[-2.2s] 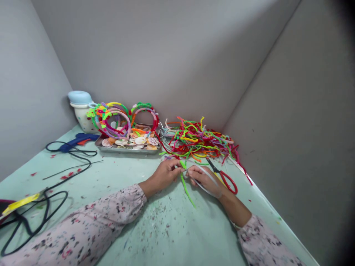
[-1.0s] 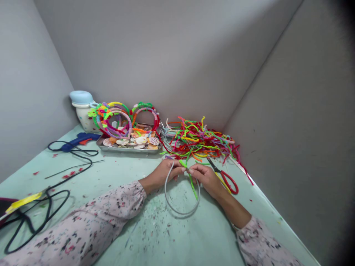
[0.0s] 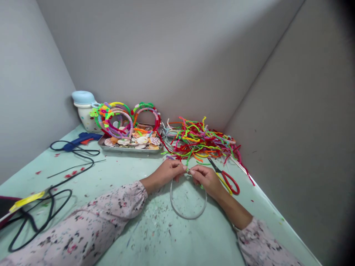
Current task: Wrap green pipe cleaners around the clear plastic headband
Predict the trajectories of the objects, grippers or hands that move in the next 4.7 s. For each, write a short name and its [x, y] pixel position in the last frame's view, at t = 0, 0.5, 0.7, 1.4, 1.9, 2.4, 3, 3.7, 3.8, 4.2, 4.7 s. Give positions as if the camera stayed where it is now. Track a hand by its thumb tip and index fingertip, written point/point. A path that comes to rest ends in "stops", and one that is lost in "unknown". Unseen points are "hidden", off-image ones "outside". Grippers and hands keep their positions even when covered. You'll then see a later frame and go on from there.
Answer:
green pipe cleaner: [193, 177] [187, 172] [187, 171] [186, 169] [186, 168] [186, 168] [186, 166] [188, 164] stops
right hand: [191, 171]/[190, 176] [191, 172]/[189, 175] [192, 171]/[189, 174] [191, 171]/[188, 173] [190, 171]/[188, 173] [191, 171]/[187, 173] [191, 171]/[185, 168] stops

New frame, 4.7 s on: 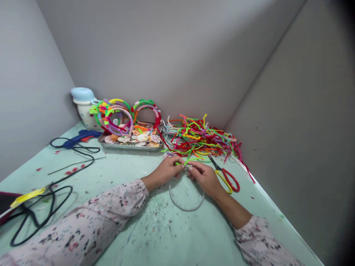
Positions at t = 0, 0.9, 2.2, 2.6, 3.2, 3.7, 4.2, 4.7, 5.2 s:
right hand: [190, 168]/[186, 164] [190, 167]/[187, 165] [189, 168]/[187, 164] [189, 168]/[186, 164] [190, 168]/[186, 163] [190, 167]/[187, 168] [190, 168]/[185, 165] [190, 168]/[187, 170] [191, 167]/[190, 172]

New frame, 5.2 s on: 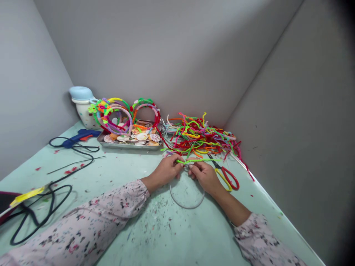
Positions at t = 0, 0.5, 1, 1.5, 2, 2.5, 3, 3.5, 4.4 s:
green pipe cleaner: [196, 160] [197, 161] [199, 160] [200, 160] [201, 162] [204, 166] [203, 168] [204, 169] [202, 174]

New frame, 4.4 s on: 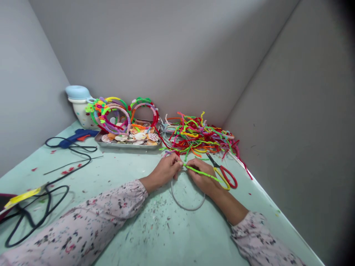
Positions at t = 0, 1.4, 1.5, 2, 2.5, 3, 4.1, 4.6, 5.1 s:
green pipe cleaner: [201, 173] [201, 173] [201, 173] [199, 181] [199, 181] [195, 184] [194, 185] [191, 181] [190, 180]

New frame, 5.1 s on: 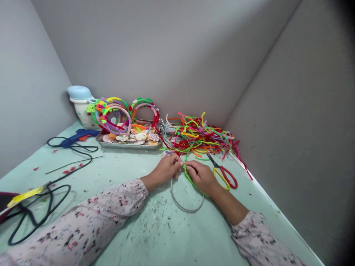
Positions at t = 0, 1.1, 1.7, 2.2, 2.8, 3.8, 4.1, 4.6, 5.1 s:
green pipe cleaner: [190, 180] [188, 178] [186, 173] [186, 173] [186, 173] [186, 171] [186, 171] [187, 174] [191, 178]
left hand: [183, 163]/[181, 166] [183, 163]/[181, 167] [183, 163]/[181, 166] [183, 164]/[181, 167] [183, 164]/[181, 167] [184, 164]/[181, 167] [183, 164]/[181, 167] [184, 163]/[181, 167] [184, 161]/[181, 159]

